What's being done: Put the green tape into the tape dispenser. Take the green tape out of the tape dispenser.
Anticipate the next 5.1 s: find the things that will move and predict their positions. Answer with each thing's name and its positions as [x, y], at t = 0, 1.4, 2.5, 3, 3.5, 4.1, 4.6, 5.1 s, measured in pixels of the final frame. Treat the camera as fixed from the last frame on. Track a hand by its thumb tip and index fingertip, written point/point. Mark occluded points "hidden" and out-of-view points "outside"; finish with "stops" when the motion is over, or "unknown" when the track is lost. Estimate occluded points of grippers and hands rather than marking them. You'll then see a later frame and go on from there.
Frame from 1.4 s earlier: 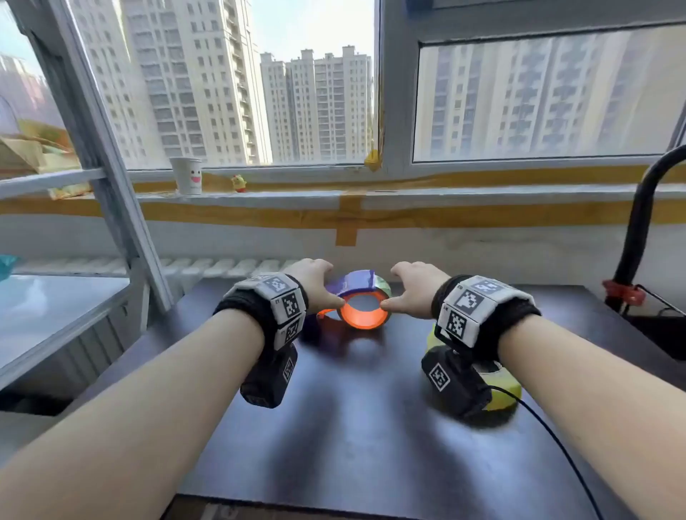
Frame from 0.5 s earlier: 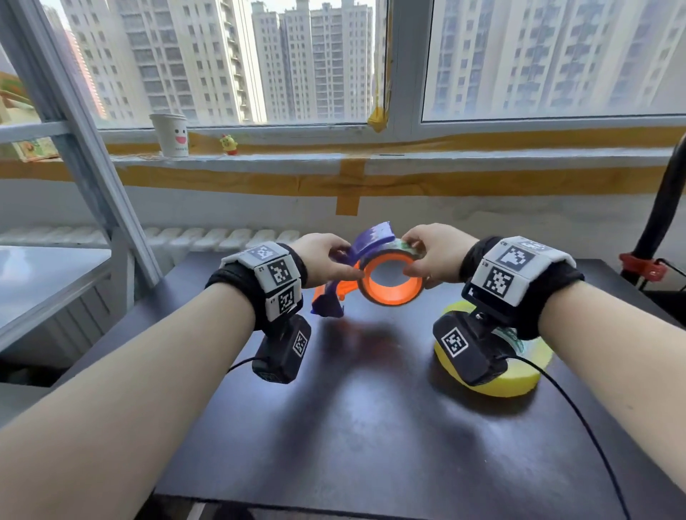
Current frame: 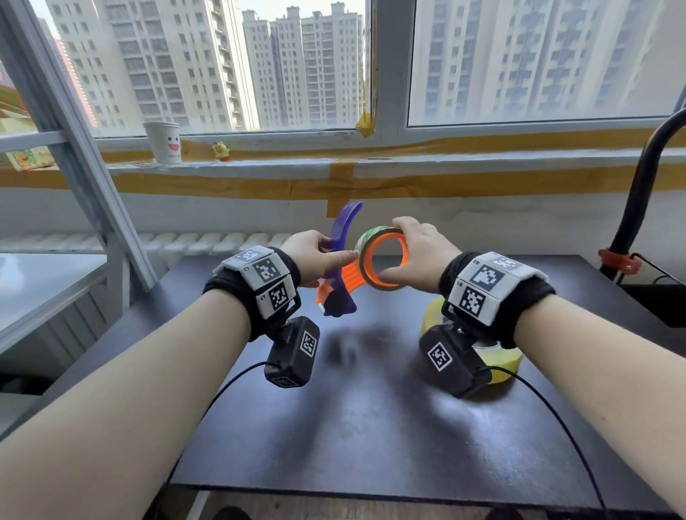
orange and purple tape dispenser: [348, 268] [326, 257] [355, 281] [357, 308] [360, 315] [351, 338] [353, 332] [348, 329]
green tape roll: [383, 257] [396, 256] [394, 336] stops
yellow tape roll: [474, 343] [474, 343] [470, 349] [471, 351] [431, 296] [402, 309] [404, 302] [444, 277]
left hand: [359, 251]/[347, 255] [337, 241]/[310, 261] [363, 261]/[333, 276] [367, 287]/[339, 307] [372, 279]/[354, 306] [358, 290]/[344, 325] [354, 284]/[343, 320] [349, 294]/[329, 321]
right hand: [379, 274]/[395, 222] [383, 264]/[410, 231] [426, 355]/[449, 303] [429, 353]/[464, 290] [403, 286]/[451, 240] [380, 318]/[410, 245] [381, 289]/[417, 253] [466, 216]/[430, 261]

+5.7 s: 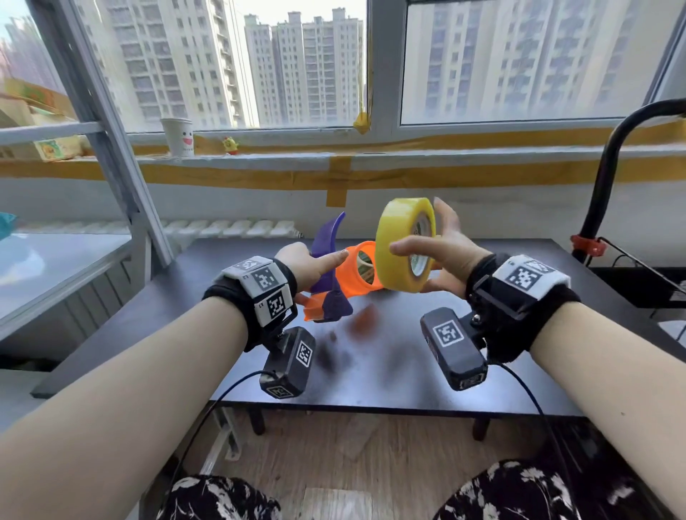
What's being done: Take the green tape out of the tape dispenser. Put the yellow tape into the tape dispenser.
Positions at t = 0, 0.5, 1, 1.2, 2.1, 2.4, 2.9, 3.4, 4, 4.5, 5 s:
orange and purple tape dispenser: [340, 272] [331, 263] [341, 268] [339, 267] [327, 271] [336, 286] [331, 301] [321, 299] [323, 291] [332, 299] [334, 294]
yellow tape roll: [406, 244] [402, 278] [409, 288] [412, 286] [402, 252] [378, 250] [367, 265] [363, 274] [366, 262] [370, 273] [371, 284]
left hand: [350, 249]/[328, 276] [345, 239]/[320, 265] [356, 244]/[330, 268] [353, 243]/[328, 265] [336, 244]/[310, 275] [333, 249]/[321, 277] [327, 261]/[322, 293] [322, 258]/[317, 288] [330, 255]/[312, 286] [339, 257]/[322, 287] [340, 255]/[330, 285]
right hand: [384, 247]/[428, 201] [398, 314]/[403, 235] [387, 265]/[405, 263] [395, 268]/[406, 272] [401, 253]/[396, 241] [399, 274]/[382, 249] [398, 286]/[372, 271] [403, 287]/[380, 289] [363, 300]/[373, 282] [384, 310]/[374, 283] [377, 325]/[374, 252]

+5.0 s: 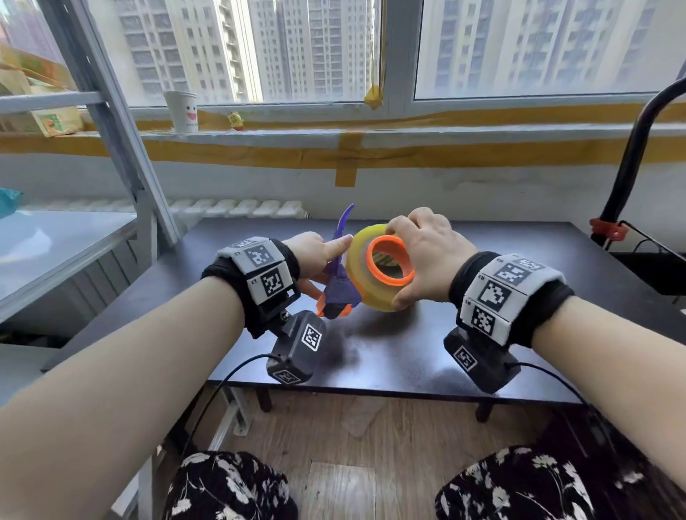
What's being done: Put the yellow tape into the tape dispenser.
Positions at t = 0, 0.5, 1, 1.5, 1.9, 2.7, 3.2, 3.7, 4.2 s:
orange and purple tape dispenser: [346, 276] [343, 271] [354, 262] [372, 189] [375, 171] [354, 182] [348, 186] [349, 191] [360, 192]
yellow tape roll: [385, 266] [387, 275] [385, 268] [391, 221] [386, 207] [369, 217] [367, 218] [363, 228] [369, 233]
left hand: [352, 236]/[342, 266] [355, 233]/[343, 257] [375, 233]/[368, 229] [351, 171]/[346, 160] [357, 195]/[371, 221] [344, 198]/[362, 194] [339, 198]/[353, 191] [336, 204]/[350, 197] [350, 203]/[363, 202]
right hand: [390, 308]/[388, 232] [378, 300]/[384, 225] [390, 262]/[398, 263] [398, 222]/[404, 207] [395, 207]/[393, 204] [381, 218]/[381, 218] [377, 215]/[373, 206] [371, 230]/[372, 219] [375, 243]/[366, 232]

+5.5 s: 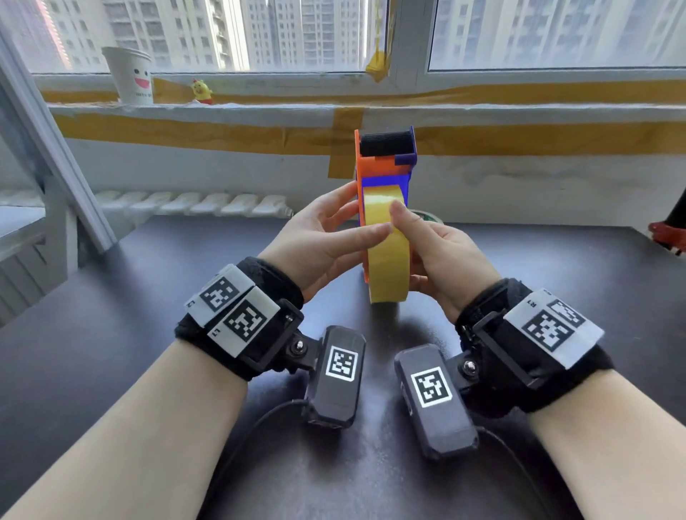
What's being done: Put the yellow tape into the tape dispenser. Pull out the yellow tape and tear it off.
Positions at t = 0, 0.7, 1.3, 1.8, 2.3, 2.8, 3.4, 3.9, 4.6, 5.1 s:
orange and purple tape dispenser: [384, 180] [391, 182] [393, 182] [393, 180] [397, 179] [385, 178] [376, 177] [354, 223] [354, 230] [355, 229]
left hand: [387, 227]/[387, 180] [391, 241]/[389, 190] [400, 234]/[397, 198] [375, 205]/[385, 198] [387, 226]/[386, 197] [372, 199]/[379, 197] [371, 212]/[358, 192] [380, 209]/[367, 194] [380, 212]/[373, 194] [372, 196]/[362, 211]
right hand: [383, 203]/[368, 241] [401, 195]/[380, 241] [392, 196]/[380, 243] [382, 213]/[371, 234] [394, 190]/[375, 238] [378, 232]/[369, 237] [372, 230]/[378, 228] [387, 213]/[379, 225] stops

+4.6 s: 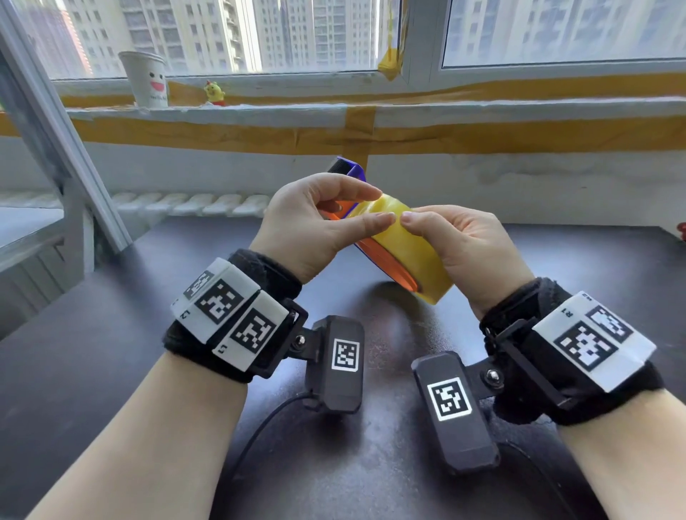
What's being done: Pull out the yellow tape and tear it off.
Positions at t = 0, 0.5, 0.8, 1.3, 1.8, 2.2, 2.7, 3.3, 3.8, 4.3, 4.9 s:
orange and purple tape dispenser: [366, 231] [367, 229] [363, 233] [358, 229] [355, 229] [361, 228] [392, 252] [378, 246] [391, 233] [379, 252] [380, 243]
yellow tape roll: [403, 248] [404, 248] [399, 249] [402, 251] [401, 253] [416, 247] [452, 267] [439, 270] [451, 265] [432, 281] [436, 273]
left hand: [393, 211]/[385, 193] [385, 195]/[374, 211] [355, 182]/[355, 201] [314, 172]/[318, 185] [316, 171]/[319, 180] [302, 162]/[303, 174] [331, 168]/[332, 188] [313, 159]/[316, 178] [299, 152]/[301, 170] [292, 185]/[291, 201] [303, 146]/[305, 161]
right hand: [398, 213]/[390, 229] [400, 212]/[393, 229] [393, 214]/[394, 242] [405, 207]/[407, 236] [391, 206]/[415, 255] [410, 195]/[436, 246] [422, 200]/[441, 245] [392, 219]/[446, 258] [428, 222]/[435, 244] [389, 265]/[434, 277] [408, 240]/[438, 269]

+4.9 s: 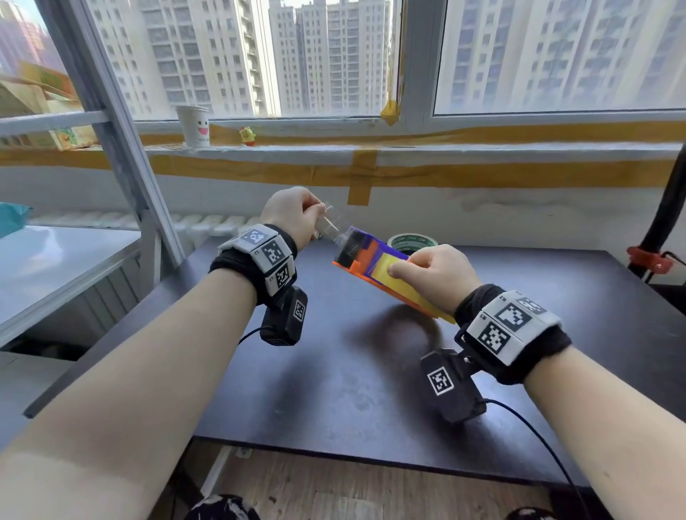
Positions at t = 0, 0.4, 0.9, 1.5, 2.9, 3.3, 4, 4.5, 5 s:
orange and purple tape dispenser: [372, 265] [375, 265] [378, 264] [371, 271] [388, 291] [388, 289] [384, 265] [369, 266] [366, 275]
yellow tape roll: [409, 286] [414, 288] [419, 287] [409, 291] [422, 312] [422, 310] [417, 275] [402, 278] [401, 286]
left hand: [320, 198]/[322, 206] [324, 198]/[329, 204] [326, 224]/[325, 225] [313, 218]/[310, 227] [319, 257]/[313, 263] [319, 255]/[315, 260] [316, 276]/[311, 258] [304, 278]/[300, 257] [302, 267]/[300, 254]
right hand: [388, 265]/[411, 283] [395, 262]/[424, 279] [399, 253]/[426, 273] [389, 273]/[410, 287] [409, 272]/[422, 276] [435, 295]/[434, 270] [440, 250]/[427, 226] [426, 251]/[414, 231] [388, 233]/[408, 236]

